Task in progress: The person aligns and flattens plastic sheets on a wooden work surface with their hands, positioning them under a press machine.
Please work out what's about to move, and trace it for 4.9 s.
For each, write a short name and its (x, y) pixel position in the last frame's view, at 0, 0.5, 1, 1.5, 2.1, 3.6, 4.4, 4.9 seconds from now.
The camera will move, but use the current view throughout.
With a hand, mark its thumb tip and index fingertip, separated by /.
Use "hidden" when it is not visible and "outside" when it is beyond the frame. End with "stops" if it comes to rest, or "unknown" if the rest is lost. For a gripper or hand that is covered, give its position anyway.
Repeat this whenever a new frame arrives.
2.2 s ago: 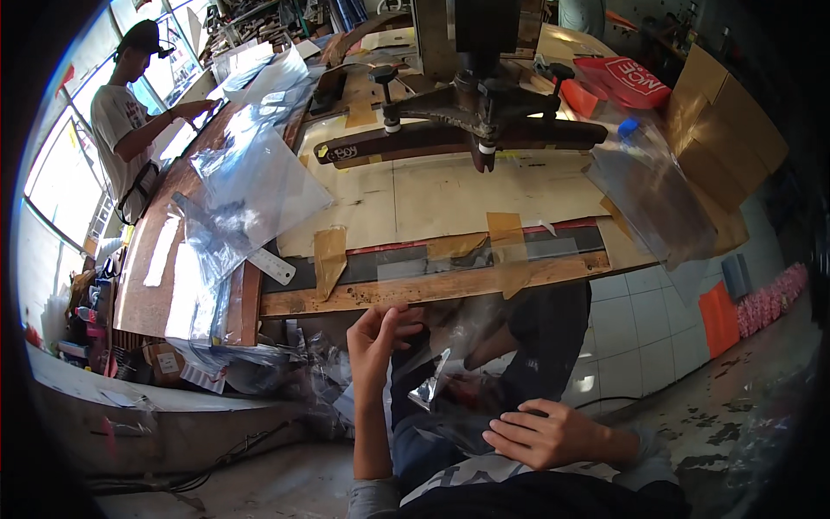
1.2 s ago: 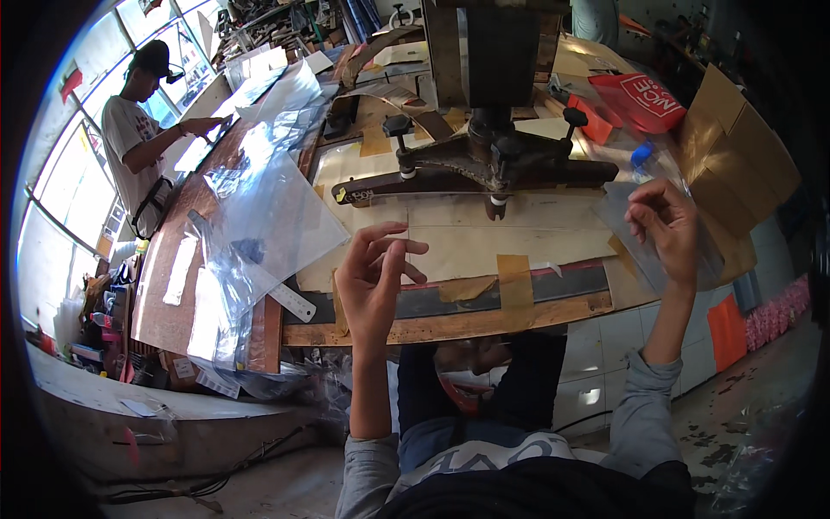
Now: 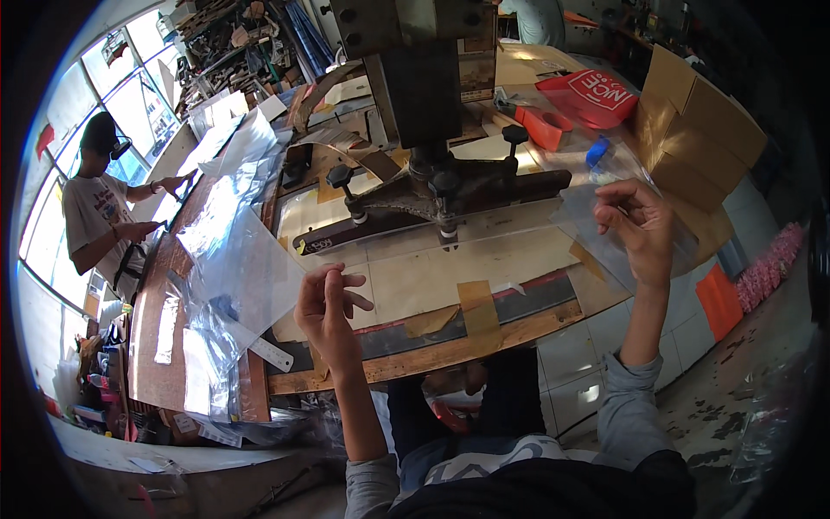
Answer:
clear plastic sheet: (473, 253) (525, 285) (585, 140) (577, 155) (576, 147) (647, 117) (499, 178) (512, 206)
left hand: (327, 272)/(339, 266) (416, 277)/(424, 269) (406, 347)/(407, 335) (413, 354)/(414, 344) (409, 357)/(415, 344) (473, 309)/(470, 290) (393, 225)/(373, 200) (393, 233)/(395, 215)
right hand: (596, 211)/(596, 191) (614, 278)/(610, 262) (633, 87)/(635, 77) (566, 159)/(564, 124) (600, 139)/(589, 122) (708, 55)/(694, 43) (645, 172)/(615, 161) (618, 225)/(628, 203)

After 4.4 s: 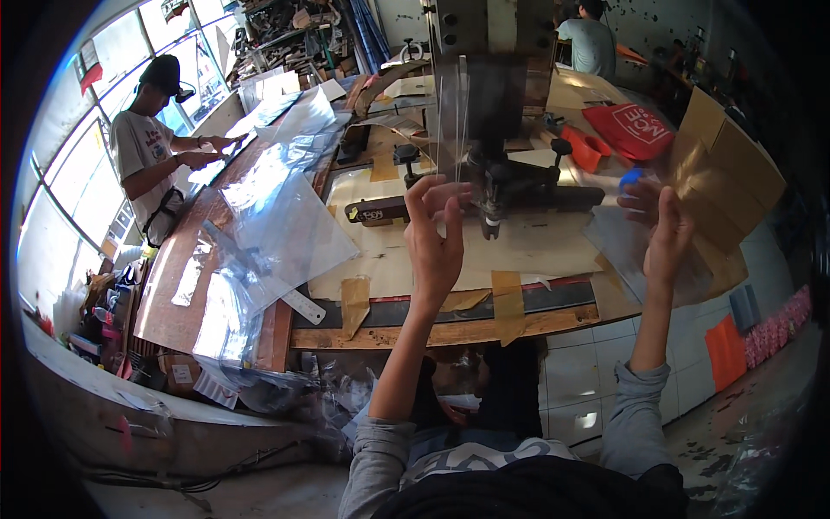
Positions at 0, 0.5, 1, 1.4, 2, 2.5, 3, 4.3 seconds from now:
clear plastic sheet: (545, 175) (551, 201) (549, 200) (544, 173) (542, 193) (547, 189) (567, 209) (683, 184)
left hand: (452, 199)/(438, 175) (449, 207)/(453, 193) (461, 211)/(463, 204) (461, 173)/(468, 169) (464, 209)/(467, 198) (468, 202)/(471, 190) (491, 215)/(504, 204) (497, 344)/(517, 311)
right hand: (664, 190)/(640, 179) (637, 234)/(648, 217) (632, 223)/(636, 221) (645, 199)/(639, 197) (615, 218)/(614, 212) (632, 210)/(628, 204) (653, 232)/(646, 226) (719, 123)/(716, 122)

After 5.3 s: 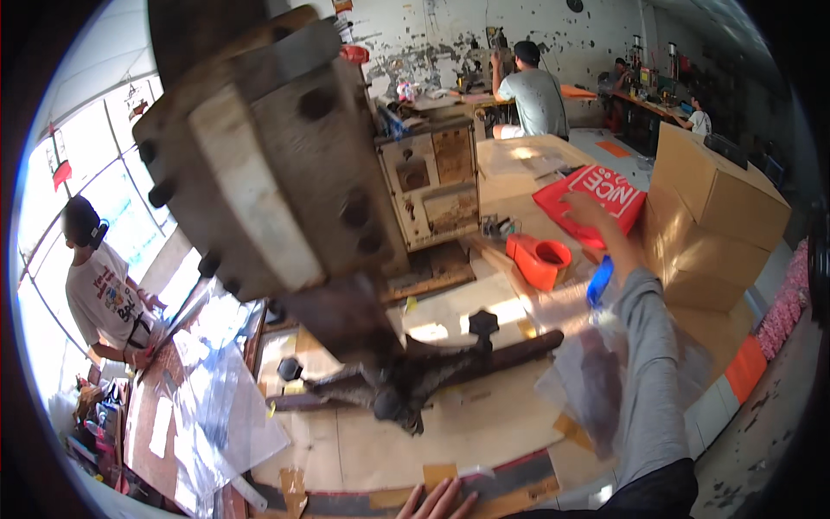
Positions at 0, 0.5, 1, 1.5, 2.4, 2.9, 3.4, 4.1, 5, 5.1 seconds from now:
clear plastic sheet: hidden (621, 371) (631, 372) (466, 506) (443, 511) (446, 514) outside (444, 518) stops
right hand: (560, 215)/(555, 197) (598, 448)/(612, 401) (662, 442)/(653, 418) outside (453, 444)/(453, 431) (503, 447)/(518, 433) (546, 502)/(545, 497) (504, 412)/(513, 413) outside/(556, 484) outside/(555, 487)

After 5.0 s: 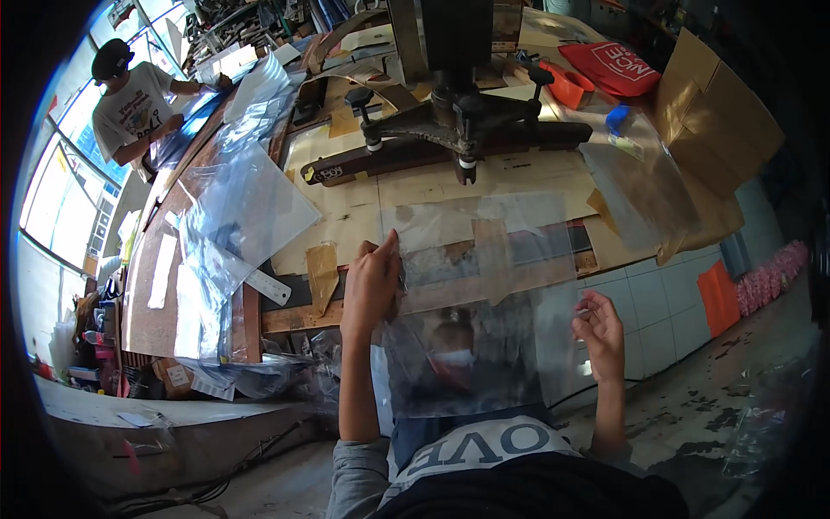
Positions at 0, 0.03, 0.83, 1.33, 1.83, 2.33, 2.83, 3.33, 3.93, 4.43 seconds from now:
left hand: (396, 260)/(395, 236) (395, 258)/(393, 234) (391, 252)/(388, 226) (391, 292)/(383, 258) (402, 305)/(387, 259) (380, 271)/(377, 246) (375, 260)/(373, 236) (383, 240)/(382, 222) (382, 247)/(383, 233) (374, 251)/(378, 233)
right hand: (573, 322)/(586, 284) (571, 325)/(585, 288) (598, 256)/(586, 240) (595, 244)/(582, 227) (601, 248)/(588, 230) (606, 237)/(594, 218) (589, 225)/(579, 209) (583, 220)/(574, 204) (579, 233)/(569, 218) (574, 231)/(563, 217)

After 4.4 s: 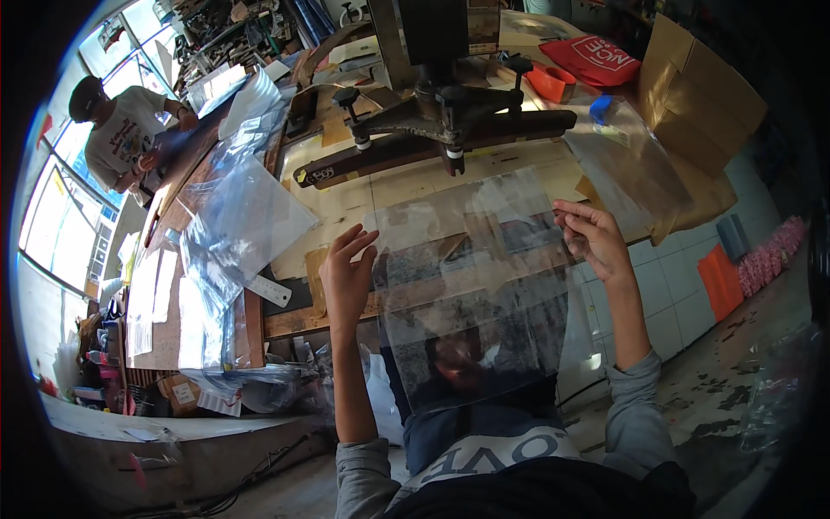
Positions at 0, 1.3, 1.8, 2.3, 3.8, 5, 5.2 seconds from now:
clear plastic sheet: (477, 288) (475, 291) (478, 289) (471, 288) (465, 272) stops
left hand: (371, 248)/(374, 231) (366, 254)/(372, 236) (370, 260)/(375, 242) (383, 268)/(380, 250) (426, 303)/(422, 272) (418, 309)/(423, 282) (418, 307)/(422, 283)
right hand: (566, 217)/(555, 204) (561, 224)/(549, 210) (561, 230)/(550, 215) (559, 257)/(564, 232) (510, 278)/(519, 242) unknown

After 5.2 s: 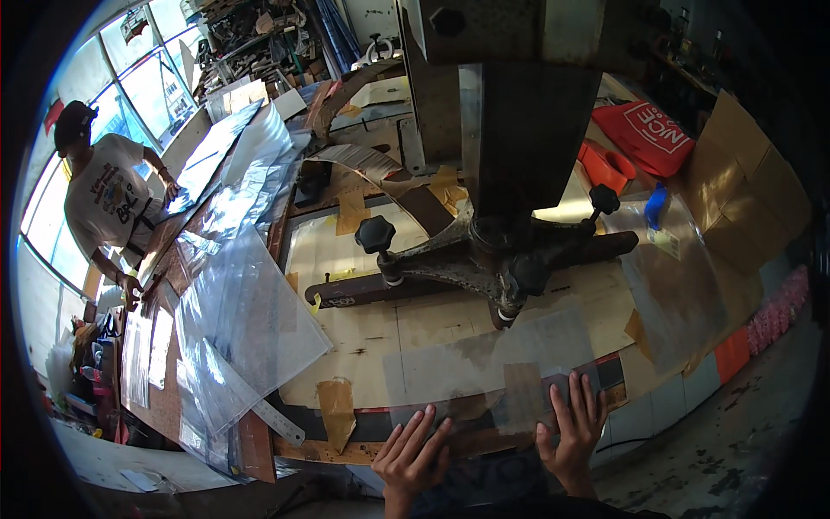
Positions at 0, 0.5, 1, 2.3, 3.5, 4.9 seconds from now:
clear plastic sheet: (493, 405) (494, 410) (492, 427) (701, 298) (521, 431) hidden
left hand: (439, 443)/(447, 421) (442, 443)/(448, 421) (419, 477)/(393, 463) (442, 478)/(462, 432) (426, 467)/(451, 444) unknown
right hand: (541, 424)/(555, 389) (537, 427)/(556, 388) (556, 419)/(561, 387) (772, 291)/(773, 260) (614, 375)/(606, 344) (692, 290)/(703, 275)

